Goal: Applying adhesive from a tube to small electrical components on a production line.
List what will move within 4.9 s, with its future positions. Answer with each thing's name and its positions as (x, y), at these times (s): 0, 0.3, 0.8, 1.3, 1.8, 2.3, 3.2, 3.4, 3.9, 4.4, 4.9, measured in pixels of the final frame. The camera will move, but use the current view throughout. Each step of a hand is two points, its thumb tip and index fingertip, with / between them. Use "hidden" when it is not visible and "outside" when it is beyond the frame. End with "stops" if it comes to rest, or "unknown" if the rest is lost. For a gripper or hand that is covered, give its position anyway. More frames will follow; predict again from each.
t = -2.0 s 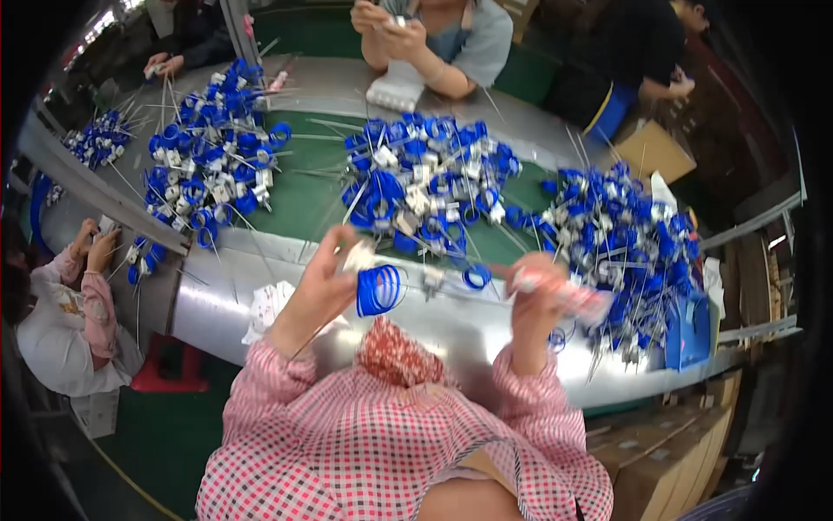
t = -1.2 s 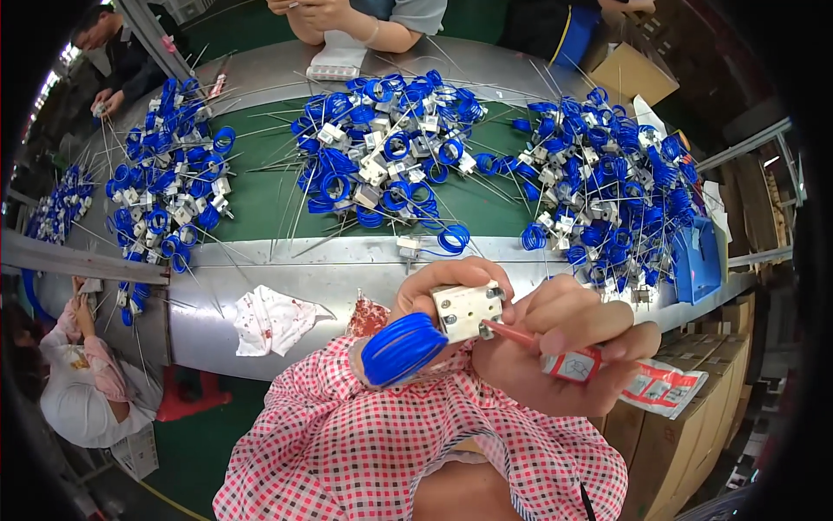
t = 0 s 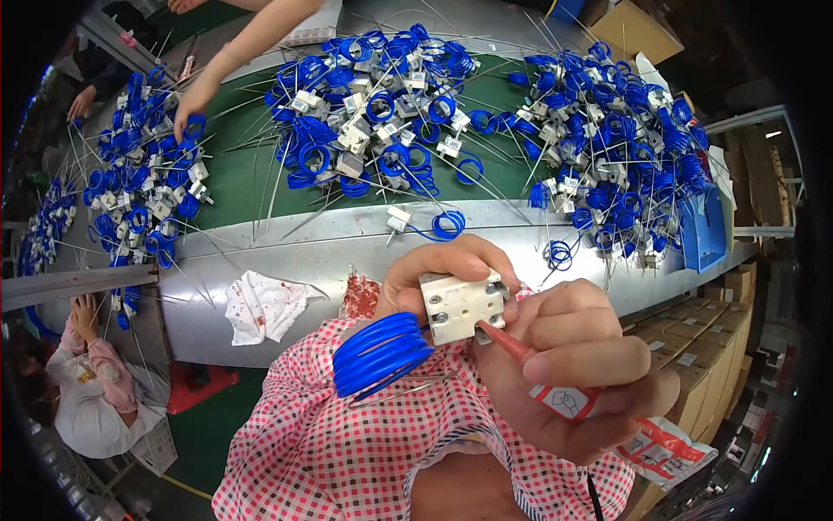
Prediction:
red and white adhesive tube: (601, 417) (603, 396) (604, 342) (628, 310) (671, 364) (666, 366) (658, 296) (656, 278) (665, 281) (674, 304) (648, 366)
white thermostat with blue coil: (440, 320) (433, 315) (427, 318) (415, 286) outside hidden hidden hidden hidden hidden hidden
white thermostat with loose blue coil: hidden hidden hidden hidden hidden hidden (278, 131) (158, 175) (45, 228) (192, 212) (453, 323)
left hand: (375, 298)/(473, 264) (367, 295)/(464, 263) (364, 296)/(460, 276) (355, 272)/(448, 258) outside (650, 77)/(648, 69) (298, 129)/(264, 104) (144, 174)/(146, 159) (56, 217)/(29, 217) (148, 242)/(231, 149) (426, 270)/(512, 286)
right hand: (634, 454)/(614, 391) (643, 425)/(610, 361) (642, 333)/(600, 322) (623, 304)/(594, 289) (685, 364)/(684, 348) (676, 373)/(678, 353) (674, 286)/(657, 259) (666, 265)/(652, 246) (674, 269)/(664, 251) (685, 279)/(669, 264) (688, 361)/(692, 319)

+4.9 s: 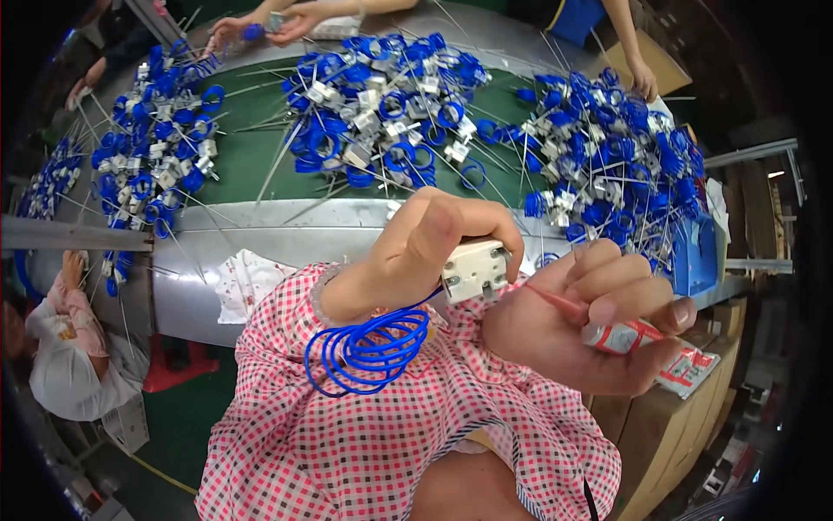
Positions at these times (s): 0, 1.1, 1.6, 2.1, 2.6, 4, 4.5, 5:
red and white adhesive tube: (640, 345) (601, 325) (587, 353) (582, 294) (570, 257) (648, 404) (643, 389) (645, 335)
white thermostat with loose blue coil: (453, 287) (461, 285) (456, 279) (450, 277) (439, 258) outside hidden hidden
left hand: (439, 211)/(509, 267) (443, 143)/(507, 291) (435, 140)/(509, 275) (440, 143)/(506, 272) (447, 147)/(491, 269) outside (681, 141)/(683, 120) (335, 96)/(315, 82)
right hand: (679, 344)/(682, 296) (654, 348)/(624, 266) (639, 370)/(556, 333) (636, 302)/(597, 242) (620, 245)/(583, 183) (663, 398)/(658, 390) (659, 375)/(651, 372) (655, 321)/(648, 315)

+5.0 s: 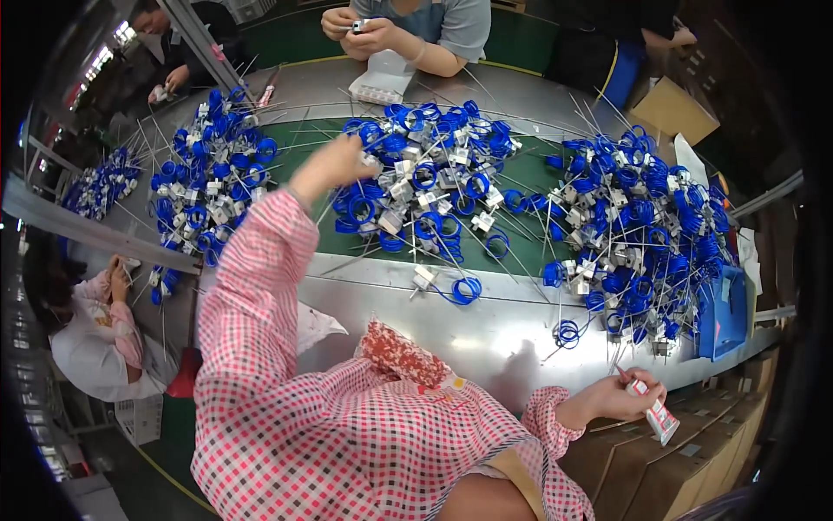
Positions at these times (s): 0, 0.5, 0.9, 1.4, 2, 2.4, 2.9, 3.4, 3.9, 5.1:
red and white adhesive tube: (649, 402) (650, 393) (653, 390) (648, 380) (581, 398) (567, 373) (569, 362) (565, 361) (545, 326) (554, 329)
white thermostat with blue coil: (368, 159) (320, 156) (200, 165) (390, 247) (462, 363) (459, 364) (464, 360) (464, 362) (462, 357) (451, 352)
left hand: (373, 163)/(356, 148) (323, 173)/(310, 151) (195, 178)/(199, 165) (396, 192)/(412, 257) (500, 282)/(496, 370) (500, 281)/(494, 372) (502, 277)/(500, 369) (501, 279)/(497, 374) (497, 283)/(499, 367) (490, 269)/(488, 362)
right hand: (661, 388)/(655, 382) (662, 373)/(658, 371) (667, 373)/(657, 367) (673, 368)/(664, 344) (622, 414)/(614, 369) (605, 388)/(596, 334) (608, 367)/(598, 317) (605, 370)/(588, 321) (582, 320)/(559, 278) (593, 321)/(568, 281)

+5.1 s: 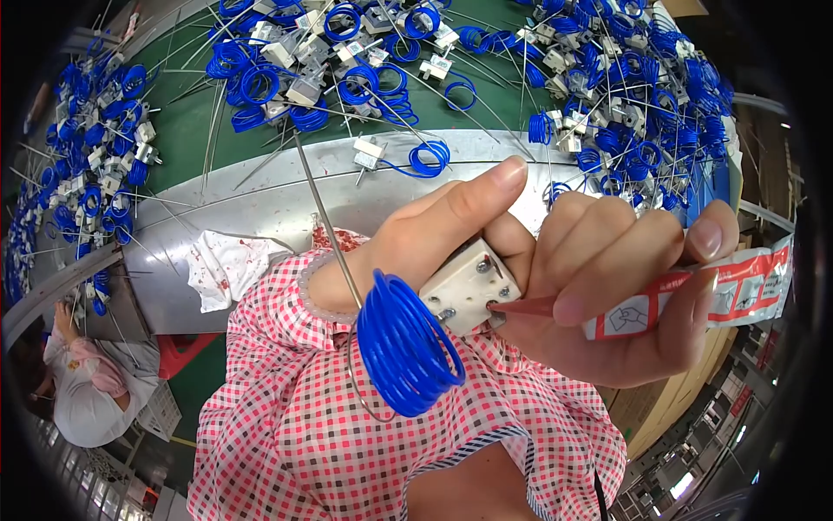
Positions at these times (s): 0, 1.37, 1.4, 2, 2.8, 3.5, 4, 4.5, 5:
red and white adhesive tube: (664, 303) (682, 339) (684, 341) (692, 299) (696, 294) (689, 355) (684, 347) (672, 372) (659, 357)
white thermostat with blue coil: hidden hidden hidden (261, 46) (143, 138) (526, 279) (521, 267) (529, 267) (519, 252)
left hand: (503, 148)/(509, 298) (678, 50)/(684, 29) (665, 37)/(670, 22) (247, 74)/(261, 31) (90, 109)/(163, 69) (558, 138)/(562, 237) (542, 96)/(567, 231) (541, 102)/(563, 228) (507, 78)/(562, 220)
right hand: (715, 294)/(712, 230) (699, 336)/(698, 327) (700, 336)/(700, 327) (712, 283)/(703, 269) (721, 278)/(710, 258) (738, 361)/(740, 322) (736, 334)/(650, 348) (718, 383)/(622, 347) (695, 372)/(697, 294)

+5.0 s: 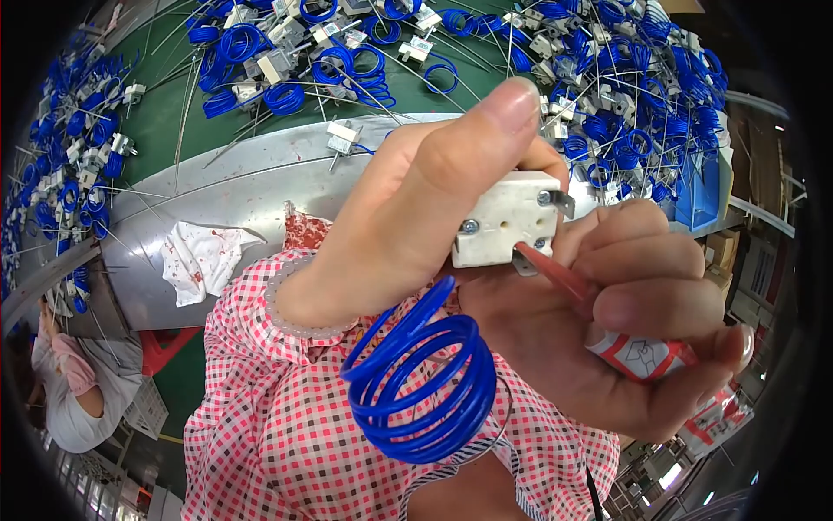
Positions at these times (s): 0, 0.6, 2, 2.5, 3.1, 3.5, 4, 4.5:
red and white adhesive tube: (661, 371) (681, 307) (665, 345) (679, 326) (684, 301) (689, 295) (648, 395) (651, 383)
white thermostat with blue coil: (495, 244) (496, 252) (724, 46) hidden hidden hidden hidden hidden
white thermostat with blue coil: (348, 138) (348, 138) (348, 138) (348, 138) (339, 148) (211, 169) (445, 306) (467, 299)
left hand: (477, 37)/(546, 207) (524, 72)/(549, 210) unknown
right hand: (701, 388)/(710, 299) (736, 330)/(761, 257) (682, 341)/(674, 329) (698, 322)/(698, 310) (713, 287)/(701, 269) (719, 283)/(709, 257) (689, 405)/(706, 373) (698, 397)/(725, 351)

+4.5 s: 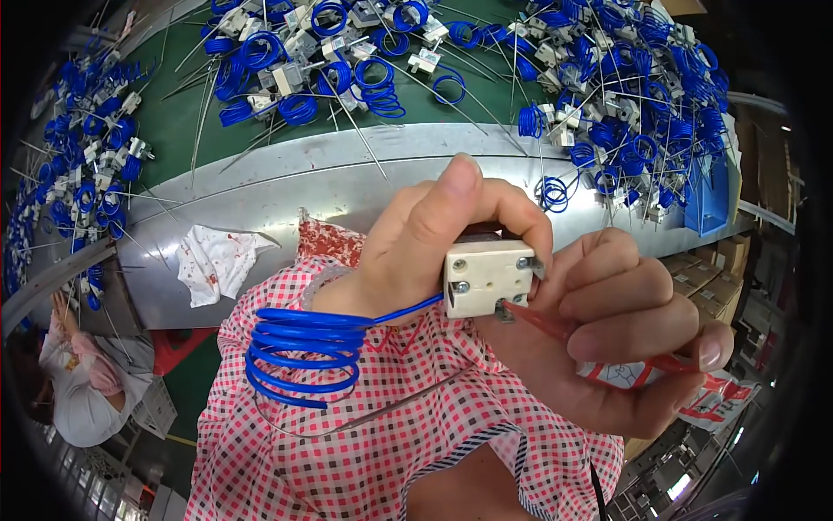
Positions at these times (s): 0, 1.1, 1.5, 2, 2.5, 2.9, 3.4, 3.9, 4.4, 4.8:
red and white adhesive tube: (644, 378) (634, 390) (644, 358) (649, 325) (650, 331) (699, 311) (665, 334) (683, 314) (680, 317) (688, 321)
white thermostat with blue coil: (459, 290) (462, 290) (453, 294) (457, 281) (449, 270) (421, 124) hidden hidden hidden hidden
white thermostat with blue coil: (424, 61) (424, 61) (424, 61) (424, 61) (424, 61) (424, 61) (424, 61) (424, 61) (432, 59) (442, 112)
left hand: (442, 135)/(534, 265) (425, 133)/(529, 270) (455, 159)/(534, 271) (453, 146)/(530, 261) (445, 134)/(528, 256) (404, 40)/(486, 95) unknown
right hand: (694, 394)/(718, 344) (671, 426)/(711, 355) (700, 383)/(719, 305) (714, 343)/(724, 261) (700, 350)/(720, 271) (708, 349)/(731, 288) (685, 340)/(686, 314) (705, 315)/(701, 289) (704, 303)/(697, 284) (713, 314)/(705, 289)

